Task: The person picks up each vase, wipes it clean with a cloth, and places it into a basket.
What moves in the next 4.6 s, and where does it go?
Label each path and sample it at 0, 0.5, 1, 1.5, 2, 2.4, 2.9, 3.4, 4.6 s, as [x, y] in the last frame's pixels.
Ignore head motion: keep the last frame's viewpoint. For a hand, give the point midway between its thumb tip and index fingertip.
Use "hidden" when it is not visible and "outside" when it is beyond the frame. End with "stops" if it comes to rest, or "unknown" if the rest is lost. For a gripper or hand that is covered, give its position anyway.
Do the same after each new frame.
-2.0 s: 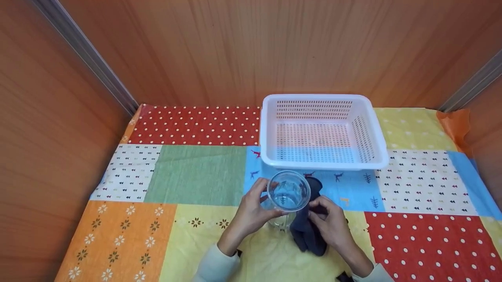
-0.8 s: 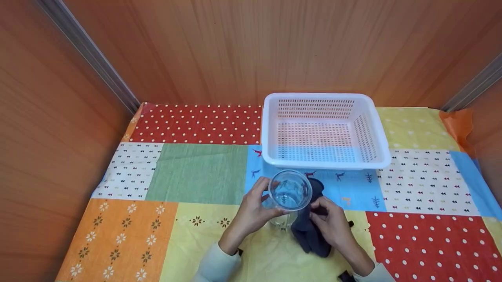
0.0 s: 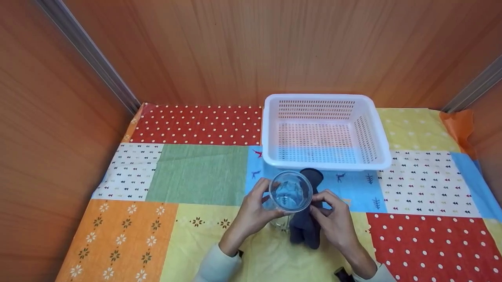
dark grey cloth: [305, 217] [307, 220] [308, 225] [305, 219] [305, 218] [307, 221] [306, 221] [305, 218] [308, 227]

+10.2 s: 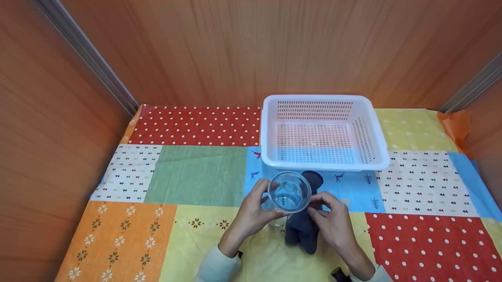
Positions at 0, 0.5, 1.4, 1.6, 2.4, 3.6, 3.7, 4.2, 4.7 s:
right hand: [303, 205] [304, 210] [305, 214] [304, 210] [304, 213] [303, 208] [304, 209] [305, 216] [303, 206]

